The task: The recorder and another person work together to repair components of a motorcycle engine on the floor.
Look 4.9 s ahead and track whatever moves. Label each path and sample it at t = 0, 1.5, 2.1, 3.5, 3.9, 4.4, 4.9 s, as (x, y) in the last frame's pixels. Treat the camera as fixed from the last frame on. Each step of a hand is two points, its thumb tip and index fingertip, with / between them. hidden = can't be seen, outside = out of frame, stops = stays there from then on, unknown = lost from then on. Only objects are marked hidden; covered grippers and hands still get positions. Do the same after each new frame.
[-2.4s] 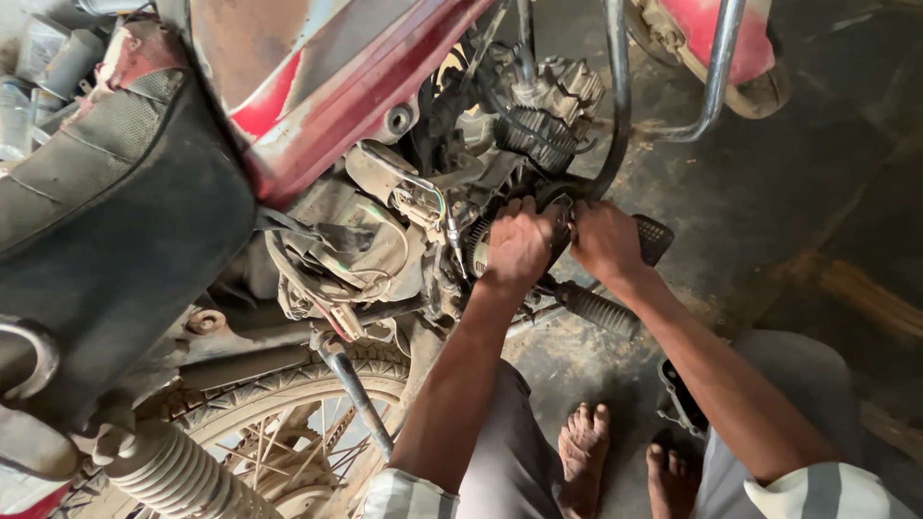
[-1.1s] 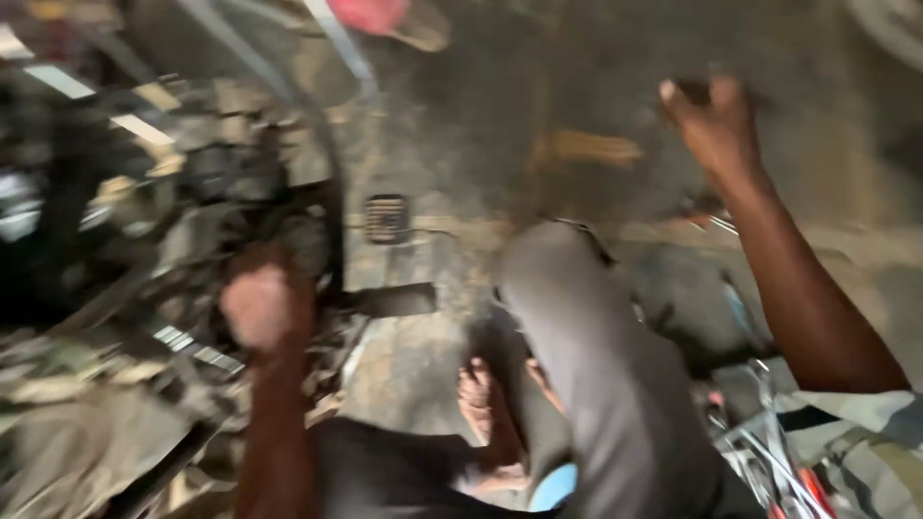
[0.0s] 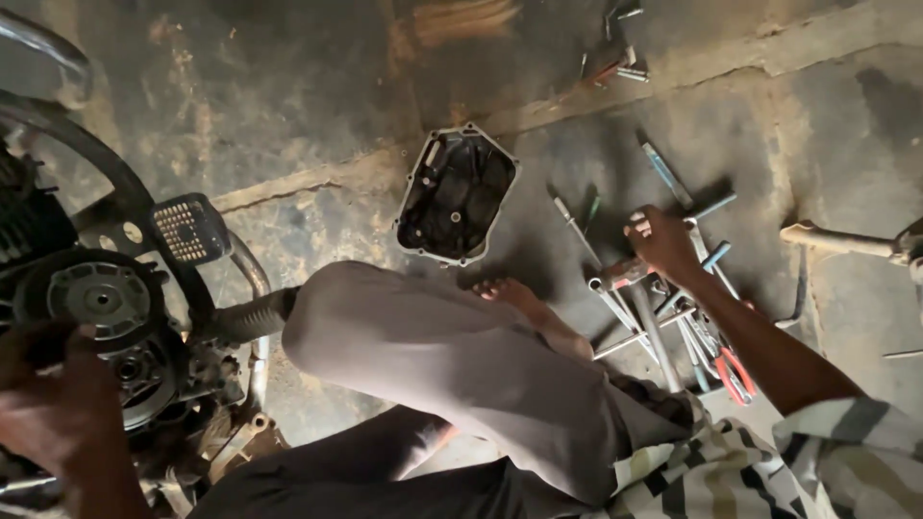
green-handled screwdriver: (591, 213) (70, 364) (48, 358) (69, 336) (70, 329) (78, 336) (58, 353)
left hand: (81, 345)/(76, 341) (123, 349)/(98, 339) (103, 328)/(86, 317) (69, 340)/(77, 309) (54, 349)/(41, 319) (76, 339)/(76, 310) (109, 339)/(103, 303)
right hand: (626, 223)/(634, 210) (105, 359)/(69, 361) (89, 339)/(57, 347) (56, 360)/(30, 340) (95, 318)/(117, 301) (101, 337)/(54, 342) (89, 342)/(67, 335)

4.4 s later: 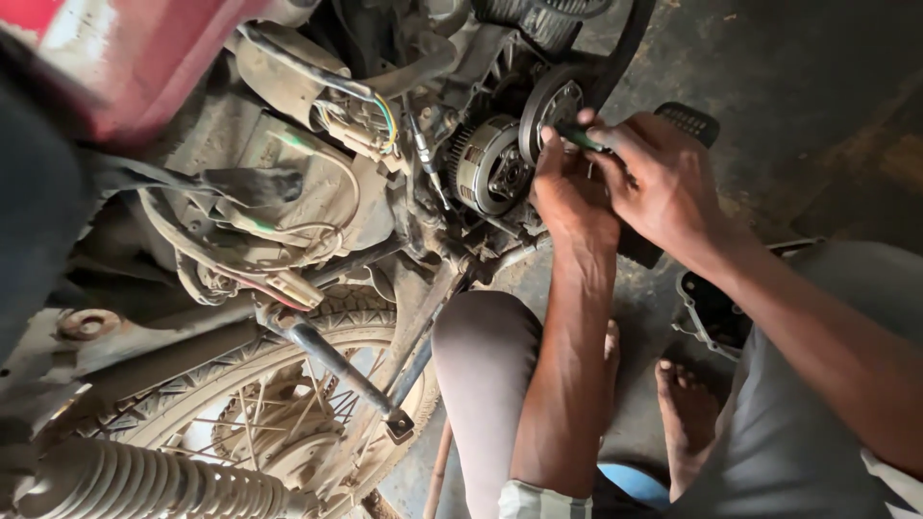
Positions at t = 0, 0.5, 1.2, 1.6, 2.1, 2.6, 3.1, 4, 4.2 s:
green-handled screwdriver: (580, 137) (579, 137) (581, 142) (614, 153) (611, 167) (599, 169) stops
left hand: (549, 132)/(575, 118) (554, 151)/(583, 130) (562, 156)/(579, 133) (574, 153)/(596, 151) (584, 167)/(600, 141) (578, 173)/(596, 144) (567, 165)/(587, 155) (578, 160)/(594, 154) (578, 170)/(602, 155)
right hand: (601, 155)/(595, 131) (595, 150)/(593, 133) (589, 156)/(592, 137) (604, 153)/(613, 157) (641, 185)/(624, 160) (641, 201)/(612, 172) (621, 195)/(622, 160) (623, 184)/(626, 167) (618, 180)/(628, 165)

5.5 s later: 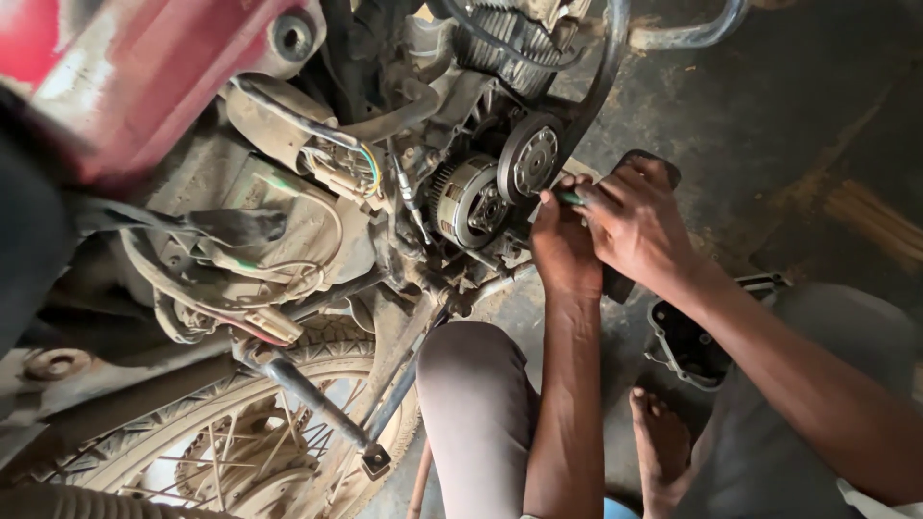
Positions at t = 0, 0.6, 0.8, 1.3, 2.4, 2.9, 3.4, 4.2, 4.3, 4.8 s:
green-handled screwdriver: (571, 198) (597, 181) (598, 180) (598, 176) (609, 173) stops
left hand: (543, 194)/(571, 183) (577, 185)/(589, 172) (582, 182)/(596, 165) (586, 180)/(597, 163) (587, 174)/(594, 169) (585, 174)/(592, 165) (584, 172)/(590, 160) (587, 166)/(589, 162) (587, 170)/(596, 163) (590, 165)/(588, 169)
right hand: (587, 213)/(579, 188) (613, 196)/(610, 177) (617, 195)/(612, 177) (624, 196)/(609, 175) (614, 185)/(622, 172) (609, 185)/(617, 164) (614, 183)/(621, 172) (612, 189)/(618, 175) (611, 186)/(617, 176) (612, 194)/(623, 178)

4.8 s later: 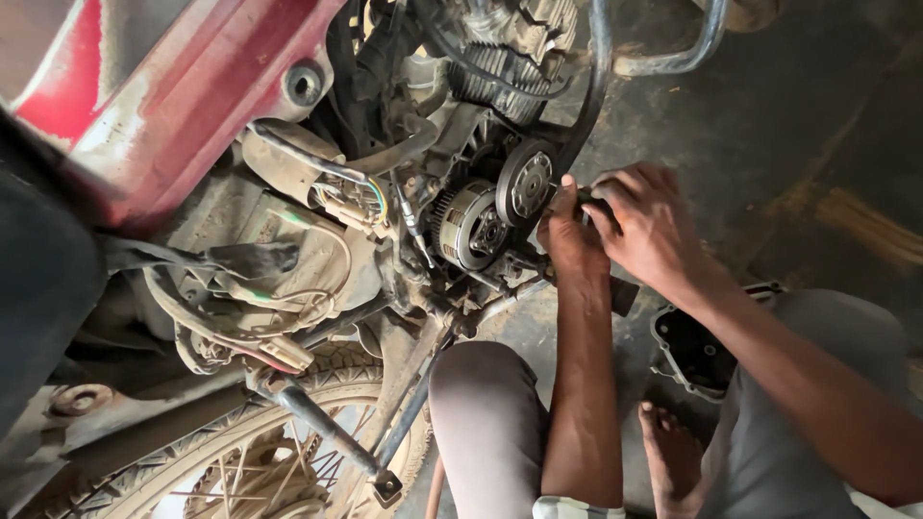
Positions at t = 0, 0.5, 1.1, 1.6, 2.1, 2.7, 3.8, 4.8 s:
green-handled screwdriver: (584, 195) (583, 196) (571, 194) (564, 181) (560, 181) (551, 181) (561, 174) (829, 302)
left hand: (567, 184)/(566, 187) (559, 183)/(563, 188) (552, 192)/(569, 188) (552, 190)/(572, 165) (554, 189)/(571, 174) (545, 191)/(558, 162) (553, 186)/(565, 162) (571, 173)/(565, 153)
right hand: (588, 211)/(596, 195) (591, 216)/(595, 198) (575, 207)/(577, 196) (576, 197)/(578, 179) (574, 193)/(572, 176) (568, 197)/(579, 199) (580, 184)/(576, 164) (827, 318)/(839, 314)

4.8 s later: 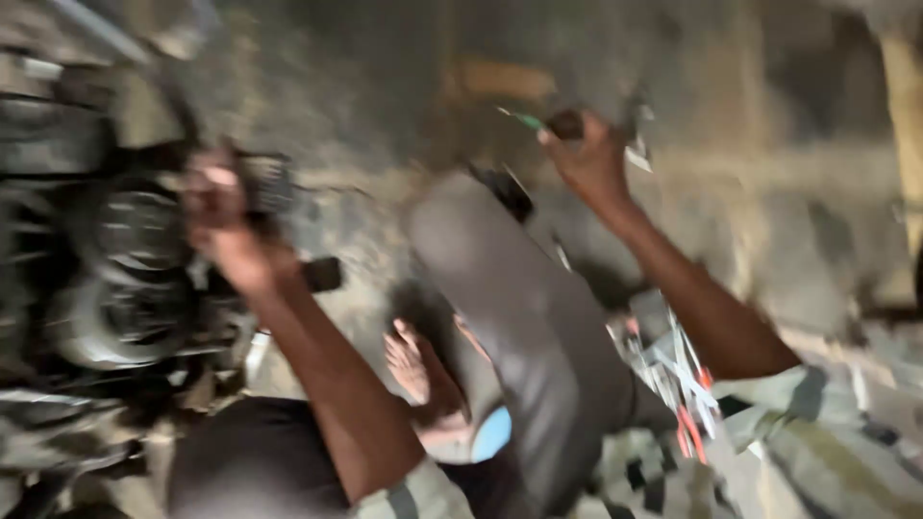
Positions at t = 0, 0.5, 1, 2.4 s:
green-handled screwdriver: (539, 124) (680, 331) hidden (680, 366)
left hand: (232, 169)/(212, 153) (233, 174)/(230, 159) (230, 171)/(220, 154) (223, 168)/(233, 170)
right hand: (546, 138)/(552, 128) (686, 338)/(693, 335) (702, 374)/(710, 369) (693, 359)/(699, 362)

